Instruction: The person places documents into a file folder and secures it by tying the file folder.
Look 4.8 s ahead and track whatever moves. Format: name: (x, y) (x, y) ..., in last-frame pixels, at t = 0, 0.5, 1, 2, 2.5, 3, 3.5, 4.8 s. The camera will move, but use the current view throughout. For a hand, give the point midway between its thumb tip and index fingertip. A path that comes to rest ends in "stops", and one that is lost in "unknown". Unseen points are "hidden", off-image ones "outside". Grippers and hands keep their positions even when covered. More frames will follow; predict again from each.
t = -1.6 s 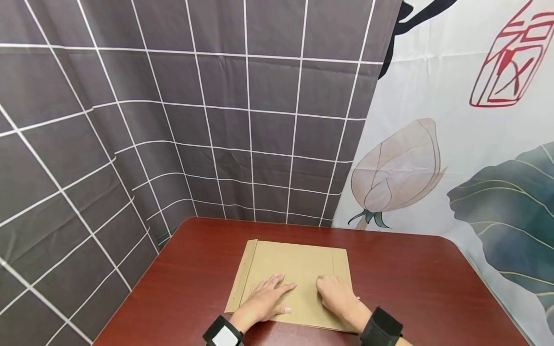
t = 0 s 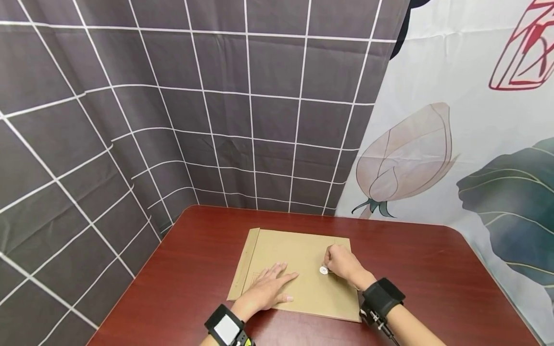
thin white folder string: (326, 265) (330, 268) (330, 270) (319, 267) (314, 266) (318, 263) (323, 265) hidden
right hand: (332, 263) (339, 269) (336, 269) (327, 278) (323, 270) (324, 266) (330, 263) (326, 276)

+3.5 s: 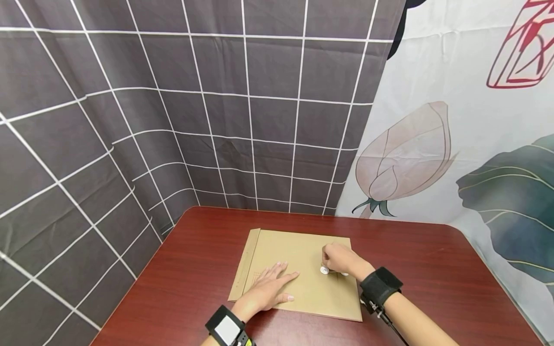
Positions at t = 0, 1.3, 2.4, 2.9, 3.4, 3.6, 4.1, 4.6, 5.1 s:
right hand: (331, 262) (326, 276) (320, 273) (322, 267) (324, 263) (326, 263) (337, 265) (338, 267) (335, 270)

